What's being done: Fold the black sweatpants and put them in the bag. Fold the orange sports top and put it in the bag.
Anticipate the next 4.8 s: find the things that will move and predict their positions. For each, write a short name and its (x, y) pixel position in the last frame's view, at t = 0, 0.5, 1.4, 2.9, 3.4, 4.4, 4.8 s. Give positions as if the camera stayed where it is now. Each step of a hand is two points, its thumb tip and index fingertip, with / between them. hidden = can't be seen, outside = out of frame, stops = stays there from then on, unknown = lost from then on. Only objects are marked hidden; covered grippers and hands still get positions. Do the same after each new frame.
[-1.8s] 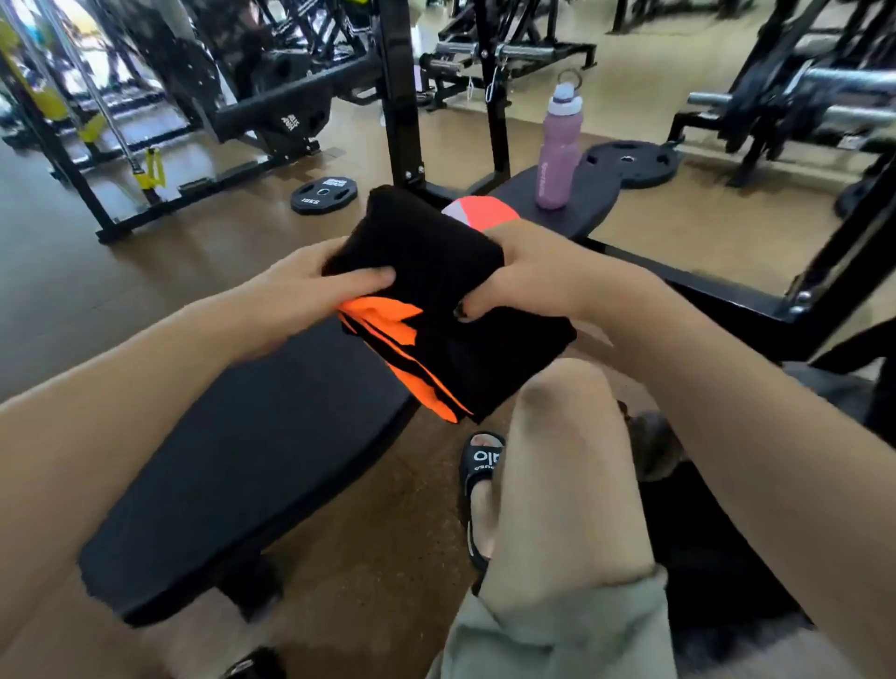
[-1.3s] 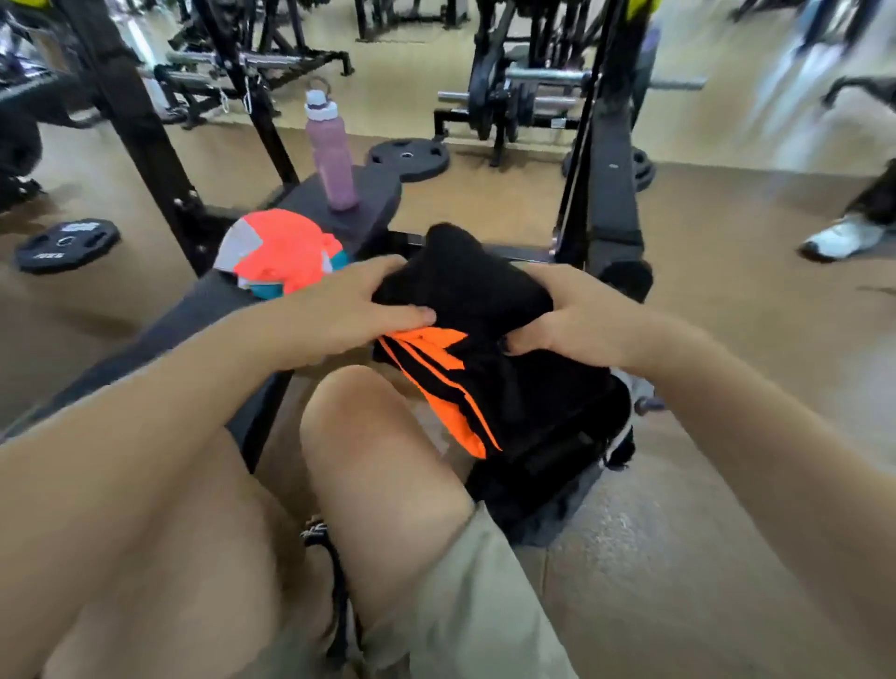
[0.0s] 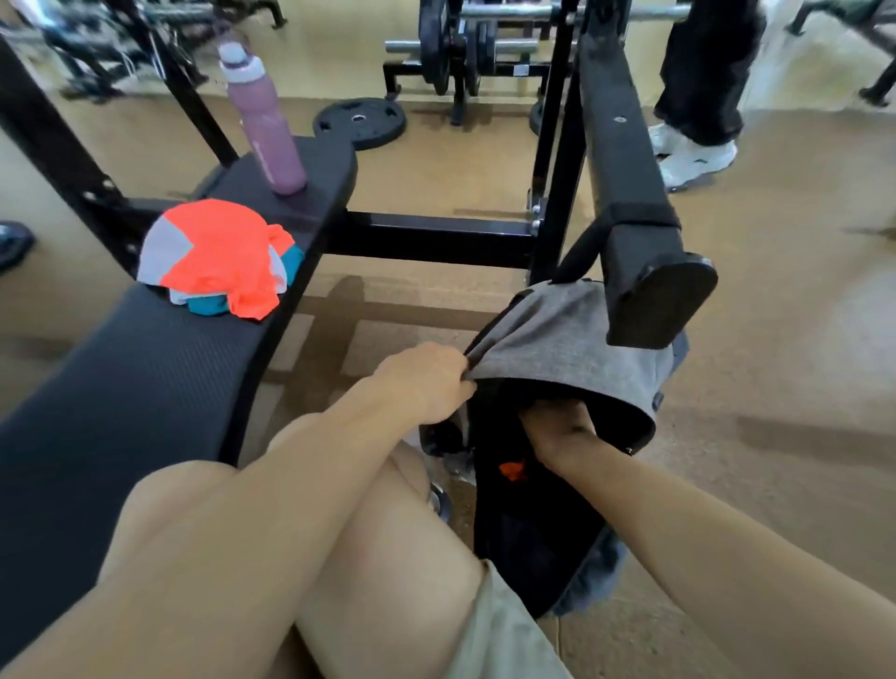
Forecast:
orange, teal and white sports top: (217, 256) (217, 256) (186, 283) (48, 446) (10, 488) (42, 563) (32, 558)
left hand: (473, 381)/(453, 395) (269, 325)/(269, 340) (201, 393)/(150, 341) outside outside (58, 525)/outside (11, 658)/(73, 600)
right hand: (531, 419)/(527, 407) (401, 393)/(381, 380) (166, 352)/(171, 356) outside (60, 424)/(96, 425) (35, 428)/(10, 405) (158, 434)/(139, 433)

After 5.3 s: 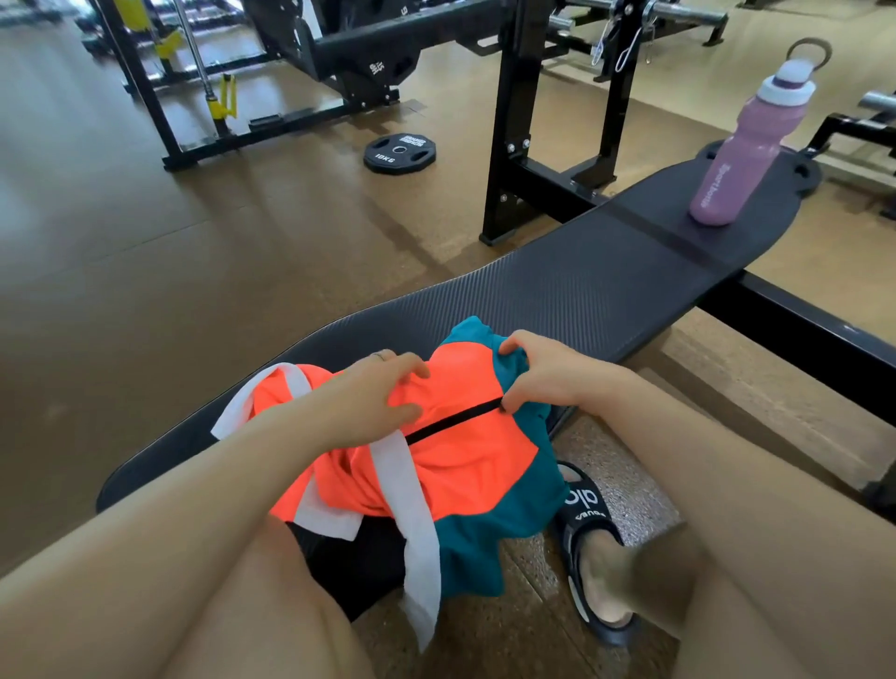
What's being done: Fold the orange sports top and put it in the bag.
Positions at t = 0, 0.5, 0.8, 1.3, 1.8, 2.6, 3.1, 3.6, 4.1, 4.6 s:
orange, teal and white sports top: (427, 455) (445, 417) (440, 419) (433, 432) (446, 420) (472, 396) (474, 350) (475, 400) (459, 409) (419, 419)
left hand: (416, 407)/(427, 376) (394, 412)/(385, 416) (393, 404)/(381, 364) (426, 370)/(401, 276) (433, 301)/(425, 296) (422, 389)/(390, 362) (296, 361)/(314, 326) (305, 496)/(382, 411) (321, 528)/(313, 530) (205, 624)/(214, 575)
right hand: (505, 409)/(499, 355) (557, 315)/(563, 251) (523, 310)/(534, 272) (475, 314)/(422, 265) (538, 292)/(508, 242) (481, 329)/(474, 309) (446, 340)/(429, 312) (434, 525)/(359, 518) (453, 533)/(388, 481) (449, 507)/(400, 469)

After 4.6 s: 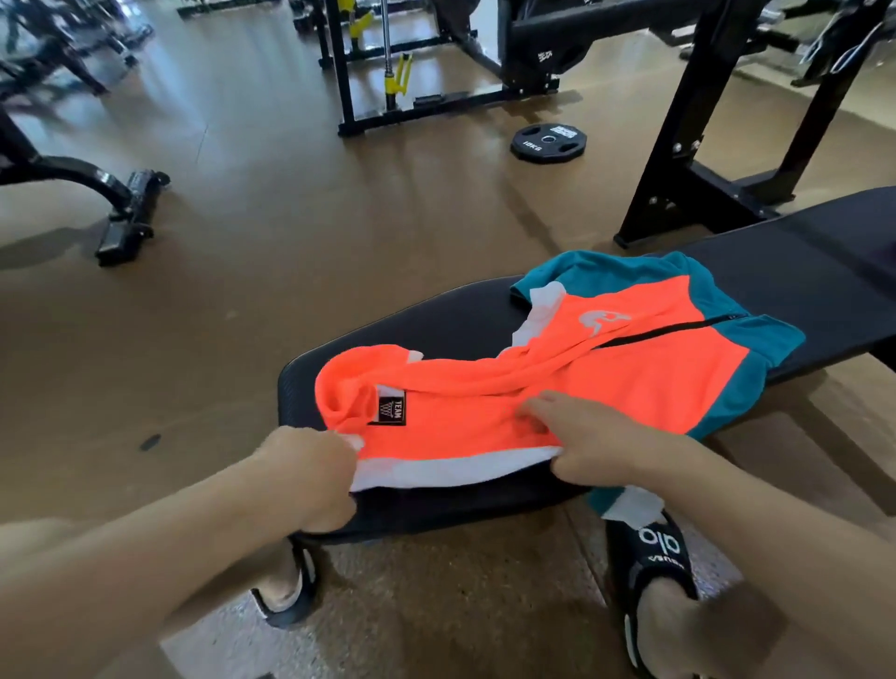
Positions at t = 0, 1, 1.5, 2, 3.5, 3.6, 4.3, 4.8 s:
orange, teal and white sports top: (546, 378) (531, 403) (520, 398) (513, 385) (512, 416) (513, 398) (579, 362) (572, 361)
left hand: (347, 485)/(354, 455) (346, 379)/(335, 383) (315, 370)/(283, 359) (344, 476)/(300, 434) (584, 380)/(584, 321) (597, 346)/(594, 300) (569, 225)/(578, 219) (548, 219)/(551, 215)
right hand: (558, 461)/(515, 420) (467, 368)/(461, 360) (469, 361)/(467, 361) (401, 453)/(401, 430) (646, 392)/(645, 354) (657, 381)/(646, 346) (664, 322)/(682, 289) (688, 301)/(706, 286)

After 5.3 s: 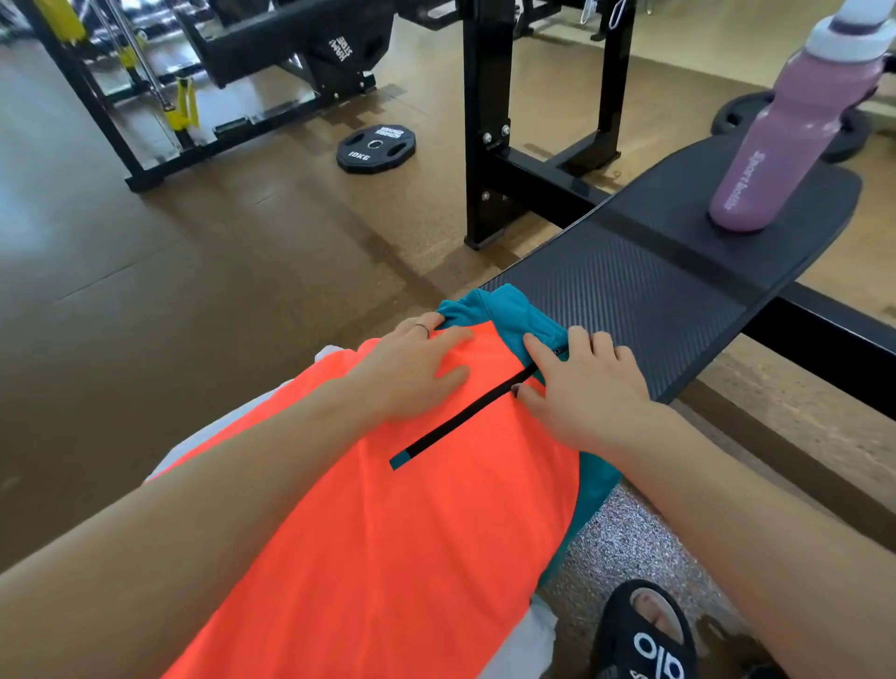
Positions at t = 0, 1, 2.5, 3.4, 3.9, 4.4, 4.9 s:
orange, teal and white sports top: (392, 504) (330, 542) (296, 650) (288, 625) (276, 628) (297, 601) (408, 509)
left hand: (461, 363)/(467, 328) (550, 579)/(528, 509) (581, 616)/(565, 600) (373, 592)/(365, 611) (397, 630)/(399, 535) (373, 527)/(378, 460) (408, 332)/(420, 289)
right hand: (514, 377)/(532, 328) (585, 502)/(625, 483) (578, 500)/(582, 504) (525, 442)/(557, 452) (547, 440)/(572, 418) (488, 413)/(480, 380) (481, 310)/(479, 273)

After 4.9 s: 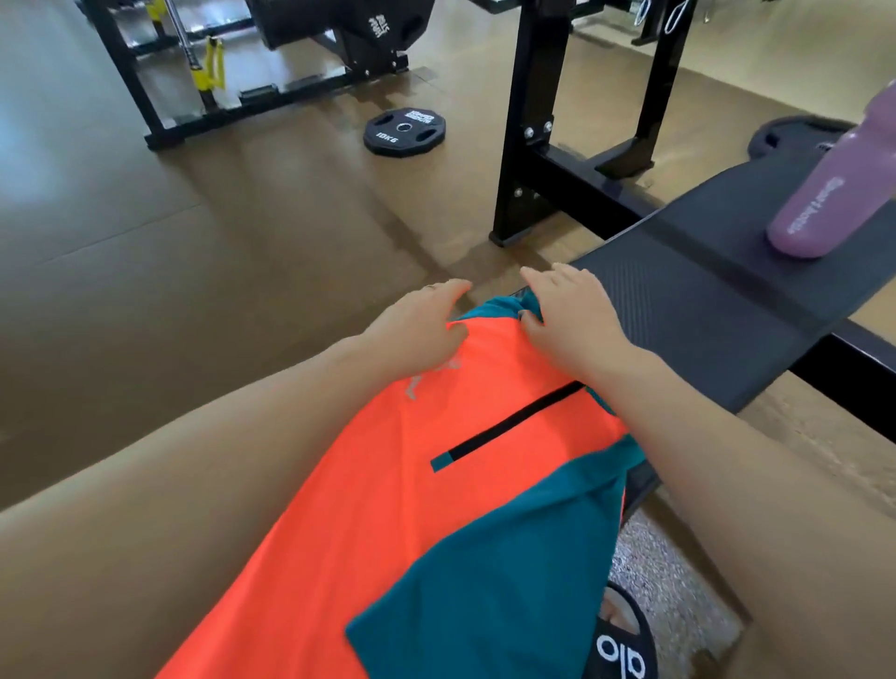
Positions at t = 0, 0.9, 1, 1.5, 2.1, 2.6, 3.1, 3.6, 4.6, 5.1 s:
orange, teal and white sports top: (434, 511) (403, 483) (386, 481) (341, 505) (357, 545) (365, 551) (354, 550) (288, 627) outside (492, 536)
left hand: (451, 328)/(464, 284) (436, 322)/(424, 312) (414, 313)/(404, 303) (331, 318)/(331, 301) (315, 435)/(327, 425) (298, 495)/(337, 440) (19, 632)/outside outside (27, 573)/(6, 542) (455, 261)/(447, 289)
right hand: (526, 313)/(526, 274) (544, 305)/(528, 298) (545, 304)/(530, 298) (551, 305)/(544, 296) (556, 336)/(545, 293) (475, 395)/(451, 347) outside outside outside (659, 483)/(656, 469)

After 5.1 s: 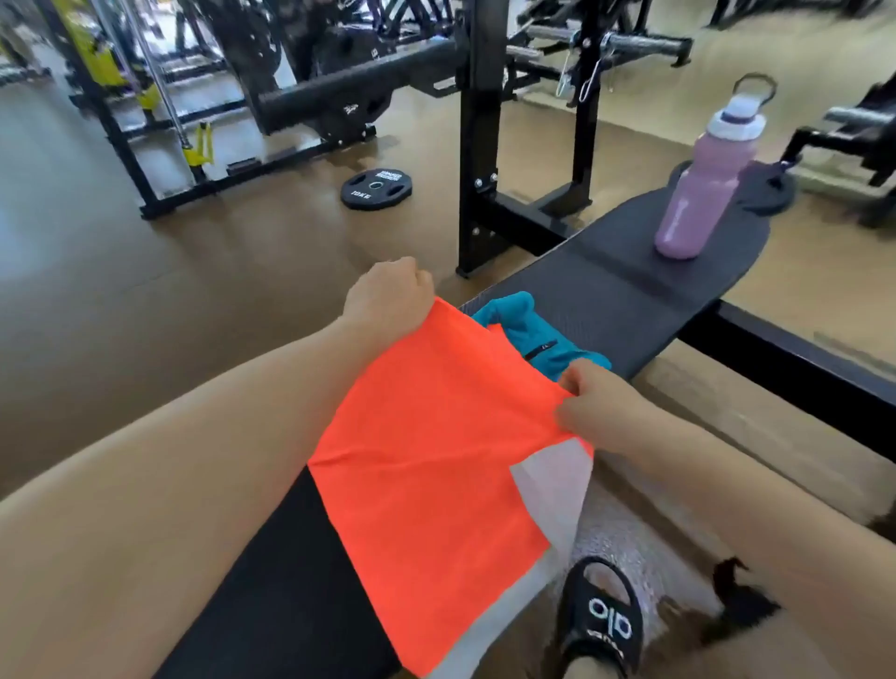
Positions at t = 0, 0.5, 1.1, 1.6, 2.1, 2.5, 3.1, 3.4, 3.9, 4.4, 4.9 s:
orange, teal and white sports top: (455, 462) (495, 424) (475, 431) (474, 426) (469, 426) (468, 434) (464, 432) (463, 427) (465, 404) (466, 401) (464, 413)
left hand: (414, 271)/(410, 292) (501, 276)/(493, 275) (378, 387)/(323, 366) (377, 377)/(354, 387) (358, 384)/(369, 386) (344, 377)/(361, 381) (348, 367)/(337, 377) (348, 357)/(332, 365) (314, 317)/(313, 291) (345, 445)/(381, 426) (409, 500)/(416, 493)
right hand: (566, 407)/(562, 397) (630, 371)/(629, 358) (529, 322)/(554, 298) (538, 335)/(549, 321) (541, 333)/(554, 327) (541, 329)/(559, 320) (511, 313)/(539, 287) (496, 301)/(522, 274) (491, 288)/(476, 268) (537, 302)/(520, 268) (542, 324)/(544, 306)

